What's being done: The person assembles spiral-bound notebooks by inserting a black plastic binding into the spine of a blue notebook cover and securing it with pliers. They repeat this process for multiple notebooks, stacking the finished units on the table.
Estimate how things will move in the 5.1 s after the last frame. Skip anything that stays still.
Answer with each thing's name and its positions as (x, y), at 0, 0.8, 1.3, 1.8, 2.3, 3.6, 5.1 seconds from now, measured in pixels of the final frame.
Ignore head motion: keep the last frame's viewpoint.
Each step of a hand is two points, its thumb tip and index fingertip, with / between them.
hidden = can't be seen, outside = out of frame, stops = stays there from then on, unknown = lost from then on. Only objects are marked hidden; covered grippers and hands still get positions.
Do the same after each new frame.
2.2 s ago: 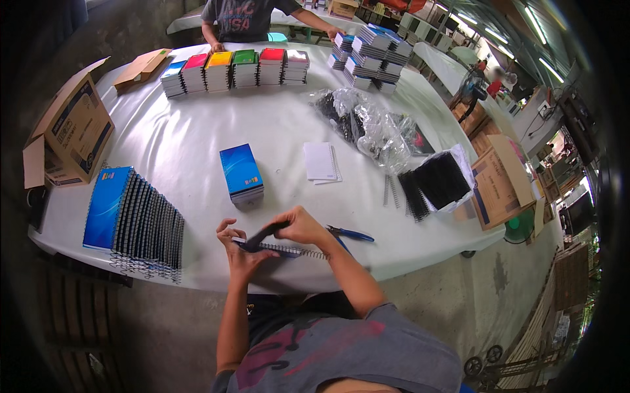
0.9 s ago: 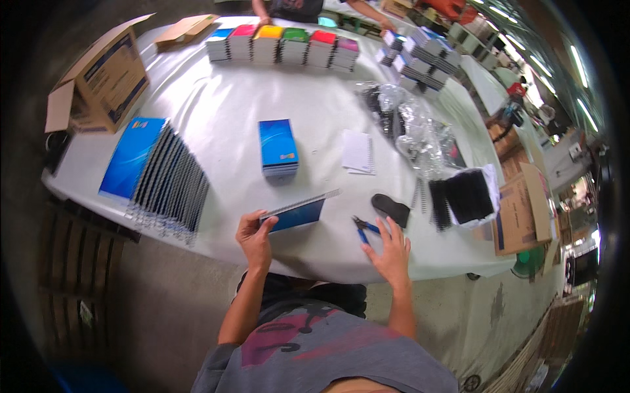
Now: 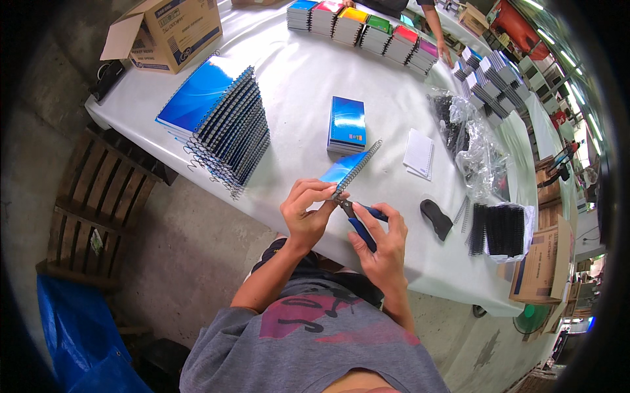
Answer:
blue-handled pliers: (359, 220) (407, 230) (411, 232) (415, 236) (420, 239) stops
blue notebook: (344, 172) (351, 178) (322, 144) (205, 92) (199, 92) stops
blue notebook: (348, 121) (348, 121) (348, 121) (348, 121) (348, 121) (330, 205) (336, 204)
black spiral binding coil: (358, 168) (358, 159) (294, 123) (186, 74) (181, 81) stops
black spiral binding coil: hidden hidden hidden hidden hidden (462, 210) (385, 218)
left hand: (336, 196)/(332, 191) (314, 178)/(301, 173) (252, 159)/(234, 156) (154, 99)/(158, 98) (103, 174)/(108, 140) (355, 226)/(345, 205) (365, 218)/(356, 204)
right hand: (352, 235)/(359, 207) (401, 236)/(414, 222) (381, 133)/(379, 109) (237, 59)/(246, 50) (339, 92)/(369, 71) (459, 211)/(465, 203) (379, 222)/(380, 208)

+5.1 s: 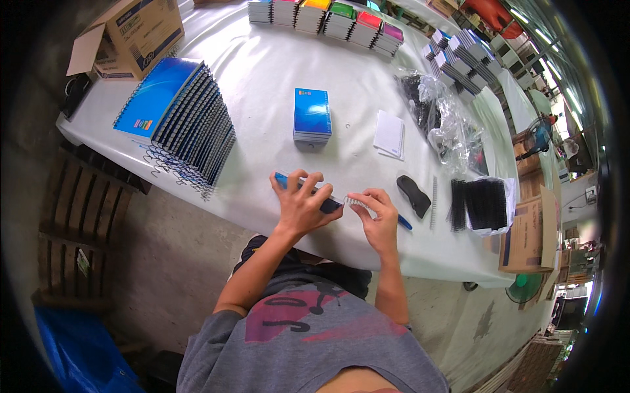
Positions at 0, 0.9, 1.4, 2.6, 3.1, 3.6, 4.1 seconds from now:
black rubber pad: (413, 196) (413, 196) (412, 176) (342, 191) (331, 186) (328, 175) (331, 161)
black spiral binding coil: (358, 203) (356, 214) (358, 221) (342, 203) (334, 201) (327, 197) (327, 194)
left hand: (339, 205)/(327, 192) (335, 209)/(319, 190) (333, 211)/(311, 191) (331, 206)/(306, 173) (330, 209)/(295, 169) (330, 209)/(295, 169) (324, 197)/(296, 167)
right hand: (353, 207)/(352, 194) (357, 209)/(354, 190) (411, 190)/(413, 176) (346, 188)/(341, 182) (336, 183)/(327, 177) (324, 174)/(315, 166) (340, 168)/(334, 154)

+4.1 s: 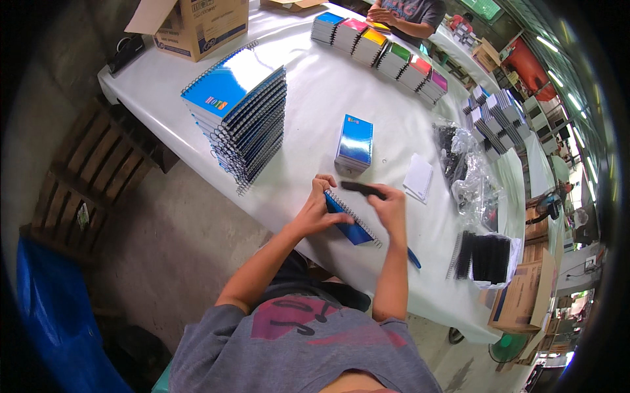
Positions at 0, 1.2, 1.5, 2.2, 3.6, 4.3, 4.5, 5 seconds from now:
blue-handled pliers: (413, 257) (369, 228) (358, 243) (420, 263) stops
black rubber pad: (362, 190) (422, 224) stops
blue notebook: (348, 220) (347, 181) (350, 181) (364, 205) (237, 86) (225, 80) stops
blue notebook: (355, 140) (355, 140) (355, 140) (355, 140) (355, 140) (351, 141) (363, 140) (365, 211)
black spiral binding coil: (354, 218) (368, 180) (374, 182) (371, 189) (223, 66) hidden hidden hidden
left hand: (351, 221)/(332, 187) (343, 199)/(335, 180) (343, 202)/(349, 198) (319, 177)/(320, 161) (191, 99)/(202, 78) (133, 233)/(102, 192) (312, 212)/(300, 181) (368, 222)/(372, 197)
right hand: (370, 197)/(368, 184) (354, 238)/(362, 216) (367, 240)/(350, 222) (392, 222)/(403, 194) (263, 62)/(284, 67) (346, 147)/(362, 150) (366, 147)/(390, 146) (364, 235)/(374, 201)

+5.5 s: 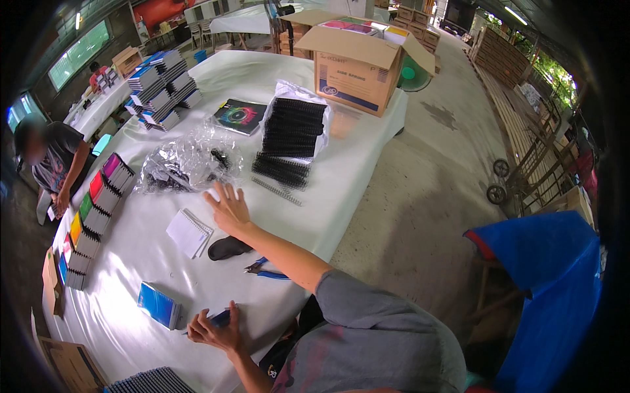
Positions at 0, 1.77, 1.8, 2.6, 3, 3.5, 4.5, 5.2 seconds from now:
black rubber pad: (229, 248) (229, 248) (229, 248) (229, 248) (229, 248) (229, 248) (231, 285) (228, 309)
blue notebook: (214, 321) (217, 340) (217, 339) (218, 338) (216, 336) (216, 335) (218, 339) (221, 341)
black spiral binding coil: hidden (239, 291) (238, 291) (242, 309) (235, 311) (240, 308) (259, 304) (258, 306)
left hand: (229, 304)/(208, 315) (241, 312)/(224, 321) (241, 312)/(224, 321) (243, 310)/(224, 318) (241, 307)/(224, 317) (243, 310)/(219, 316) (245, 318)/(227, 328) (241, 323)/(218, 333)
right hand: (213, 220)/(208, 191) (238, 299)/(225, 297) (236, 300)/(225, 298) (240, 310)/(232, 311) (239, 315)/(226, 312) (240, 311)/(220, 303) (238, 290)/(221, 289) (242, 299)/(230, 304)

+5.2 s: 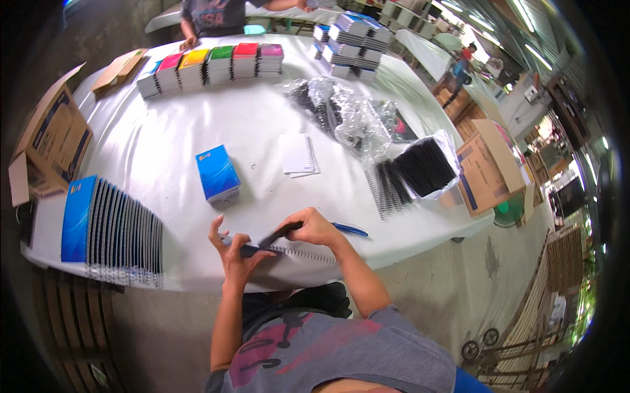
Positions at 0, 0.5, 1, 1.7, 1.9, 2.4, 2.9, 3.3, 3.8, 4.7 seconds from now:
blue-handled pliers: (348, 230) (348, 230) (348, 230) (348, 230) (348, 230) (348, 230) (316, 229) (248, 252) (247, 263) (329, 235)
black rubber pad: (280, 233) (274, 252) (267, 223) (248, 233) (244, 228) (317, 195) stops
blue notebook: (250, 250) (243, 246) (257, 250) (260, 251) (258, 252) (261, 242) (240, 233) (229, 230) (223, 218) (235, 235)
black spiral binding coil: (301, 253) (295, 255) (282, 253) (272, 250) (268, 250) (266, 230) (243, 225) (230, 220) (233, 209) (228, 216)
left hand: (272, 252)/(246, 242) (266, 250)/(243, 238) (267, 251)/(237, 234) (269, 257)/(229, 227) (270, 259)/(227, 229) (239, 235)/(225, 226) (236, 234)/(185, 223) (231, 238)/(184, 232) (232, 240)/(220, 236) (183, 251)/(157, 234)
right hand: (293, 237)/(280, 231) (279, 241)/(267, 238) (271, 228)/(261, 223) (253, 241)/(241, 232) (257, 231)/(245, 226) (339, 212)/(345, 179) (313, 241)/(315, 221) (258, 266)/(251, 240) (264, 274)/(251, 251) (267, 236)/(266, 212)

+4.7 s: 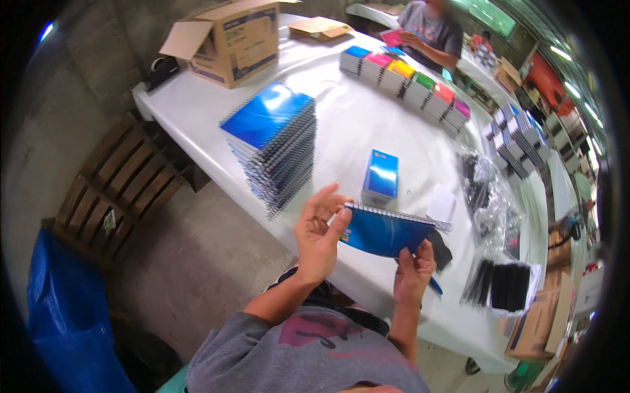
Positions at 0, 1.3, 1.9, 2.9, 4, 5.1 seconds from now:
blue notebook: (386, 232) (267, 110) stops
blue notebook: (382, 173) (382, 173) (389, 173) (370, 244) stops
black spiral binding coil: (398, 215) (251, 97) stops
black spiral binding coil: hidden hidden hidden (477, 274) (408, 265) (402, 281)
left hand: (346, 212)/(332, 183) (171, 170)/(164, 144) (388, 249)/(388, 217) (386, 256)/(378, 244) (388, 262)/(387, 242) (384, 265)/(375, 246)
right hand: (402, 250)/(411, 232) (388, 150)/(408, 140) (389, 185)/(403, 176) (478, 264)/(484, 255) (400, 268)/(405, 258) (433, 257)/(429, 246)

